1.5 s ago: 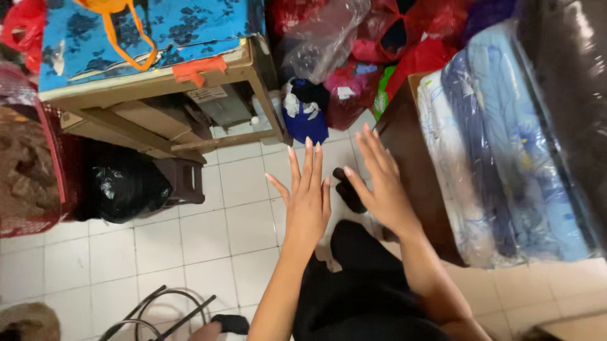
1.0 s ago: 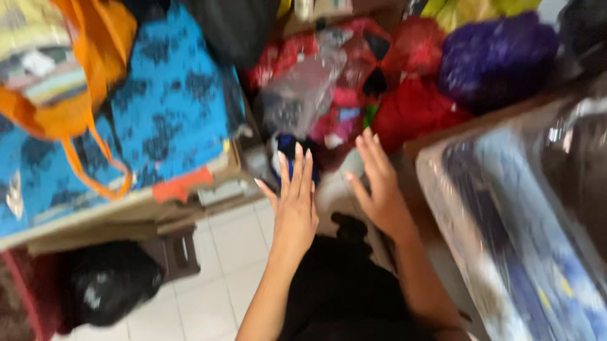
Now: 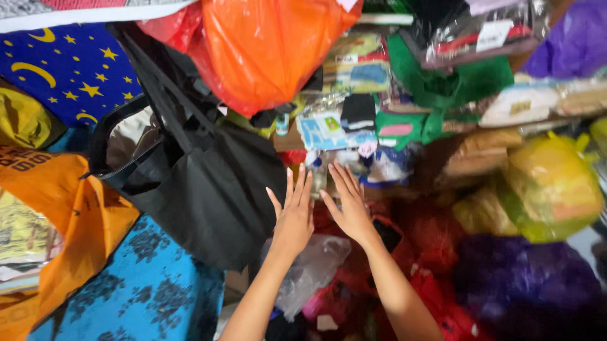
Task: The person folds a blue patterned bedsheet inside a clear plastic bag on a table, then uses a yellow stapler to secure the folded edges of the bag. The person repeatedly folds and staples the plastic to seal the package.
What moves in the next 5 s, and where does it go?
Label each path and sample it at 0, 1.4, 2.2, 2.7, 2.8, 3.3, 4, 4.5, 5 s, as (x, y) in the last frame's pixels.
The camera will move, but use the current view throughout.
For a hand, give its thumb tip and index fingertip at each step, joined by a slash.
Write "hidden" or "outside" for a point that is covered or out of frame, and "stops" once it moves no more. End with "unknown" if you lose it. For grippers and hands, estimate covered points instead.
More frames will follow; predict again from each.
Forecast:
small green staple box: (331, 123) (359, 159) (313, 294) (297, 322) (297, 323) (285, 335) outside outside outside
left hand: (310, 202)/(308, 172) (341, 203)/(340, 170) (299, 316)/(296, 288) (281, 333)/(283, 312) (278, 337)/(281, 315) outside/(269, 325) outside outside outside
right hand: (324, 193)/(331, 165) (356, 164)/(357, 157) (314, 319)/(323, 288) outside/(297, 327) outside/(298, 327) outside/(290, 333) outside outside outside

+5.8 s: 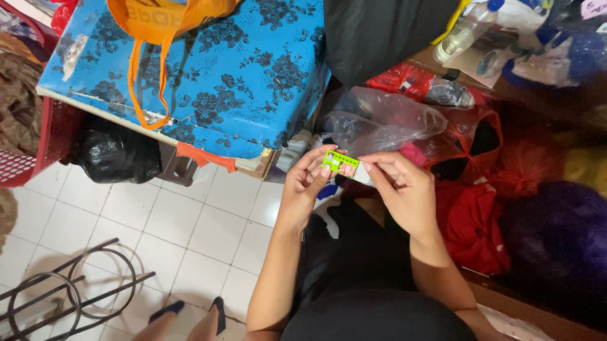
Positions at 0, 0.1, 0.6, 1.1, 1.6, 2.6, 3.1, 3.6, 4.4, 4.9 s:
small green staple box: (341, 164) (343, 164) (341, 166) (342, 172) (337, 167) (336, 166) (337, 169) (349, 175) (357, 174) (359, 173)
left hand: (332, 169)/(334, 147) (332, 169)/(335, 147) (330, 168)/(335, 149) (331, 172)/(340, 153) (328, 170)/(328, 151) (327, 172)/(325, 152) (327, 176)/(328, 155) (344, 188)/(344, 163) (354, 188)/(354, 163) (357, 187)/(357, 163)
right hand: (368, 166)/(366, 157) (369, 164)/(366, 156) (364, 168)/(363, 154) (357, 189)/(358, 163) (351, 185)/(361, 154) (357, 172)/(349, 160) (361, 173)/(348, 162) (370, 173)/(369, 160) (379, 171)/(377, 157) (380, 170)/(383, 160)

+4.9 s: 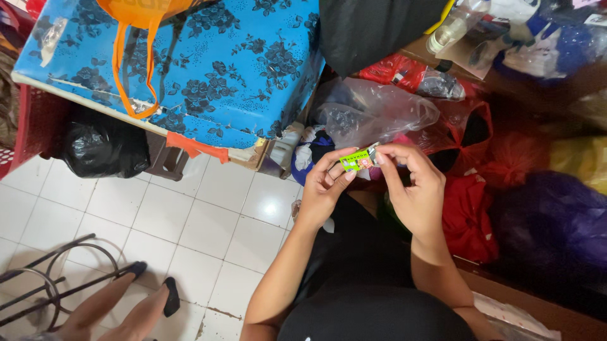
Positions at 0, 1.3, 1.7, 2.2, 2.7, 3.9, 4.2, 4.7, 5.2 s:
small green staple box: (357, 160) (354, 163) (356, 164) (351, 166) (350, 169) (347, 163) (345, 165) (334, 172) (308, 184)
left hand: (354, 175)/(354, 150) (351, 177)/(350, 153) (353, 177)/(354, 155) (347, 180)/(349, 154) (346, 183)/(349, 158) (342, 176)/(341, 149) (340, 178)/(338, 151) (323, 184)/(323, 157) (305, 199)/(298, 171)
right hand: (379, 156)/(382, 146) (400, 153)/(388, 146) (378, 161)/(376, 155) (384, 170)/(387, 147) (364, 180)/(363, 158) (367, 165)/(365, 151) (368, 165)/(365, 153) (355, 171)/(352, 161) (318, 187)/(319, 173)

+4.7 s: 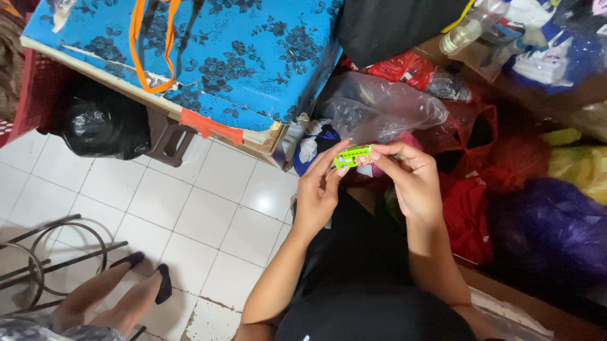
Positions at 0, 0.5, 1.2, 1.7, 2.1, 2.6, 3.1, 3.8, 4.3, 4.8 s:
small green staple box: (354, 157) (327, 168) (317, 132) (274, 46) (274, 46) hidden hidden hidden hidden hidden
strip of metal staples: hidden hidden hidden hidden hidden (180, 296) outside hidden hidden hidden
left hand: (344, 167)/(346, 141) (324, 182)/(319, 154) (319, 155)/(297, 126) (288, 117)/(275, 107) (243, 143)/(231, 132) (186, 310)/(169, 310) outside outside outside outside
right hand: (376, 157)/(373, 147) (338, 170)/(342, 156) (329, 120)/(322, 118) (281, 13)/(280, 9) (232, 109)/(220, 109) (186, 289)/(168, 295) outside outside outside outside

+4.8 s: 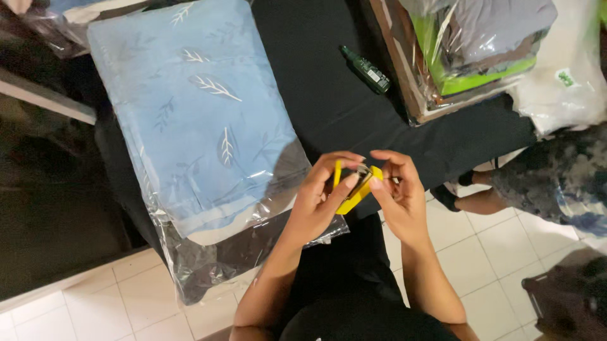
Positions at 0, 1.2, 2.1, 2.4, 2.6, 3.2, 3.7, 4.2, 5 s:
strip of metal staples: hidden hidden (350, 195) (333, 178) (335, 178) (327, 178) hidden hidden hidden
yellow stapler: (356, 188) (314, 189) (311, 227) (308, 223) (308, 221) (311, 224) (327, 218) (341, 212) (355, 210)
left hand: (352, 177)/(355, 163) (294, 129)/(318, 140) (324, 170)/(341, 191) (321, 168)/(334, 188) (321, 167)/(335, 184) (322, 168)/(336, 187) (328, 161)/(344, 177) (332, 162)/(348, 176) (348, 184)/(369, 189)
right hand: (372, 182)/(373, 162) (325, 254)/(337, 232) (359, 196)/(360, 184) (342, 189)/(345, 180) (339, 187)/(351, 176) (334, 190)/(328, 180) (351, 197)/(358, 185) (341, 250)/(355, 231) (364, 198)/(368, 175)

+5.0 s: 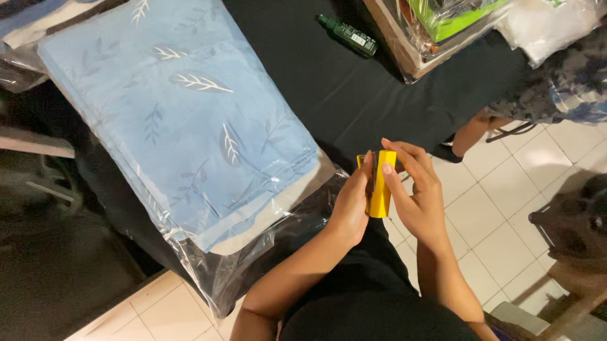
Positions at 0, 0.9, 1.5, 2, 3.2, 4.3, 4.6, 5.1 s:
yellow stapler: (380, 184) (380, 189) (377, 189) (381, 184) (410, 199) (422, 206) (423, 211) (418, 213)
left hand: (362, 159)/(384, 160) (330, 161)/(362, 138) (334, 155)/(379, 143) (347, 155)/(371, 141) (401, 172)/(402, 166) (398, 174)/(423, 176) (398, 177)/(416, 170) (414, 186)/(413, 180)
right hand: (387, 168)/(386, 144) (389, 180)/(369, 159) (396, 166)/(367, 167) (403, 156)/(367, 164) (413, 184)/(409, 158) (435, 192)/(416, 183) (443, 198)/(414, 178) (422, 208)/(419, 174)

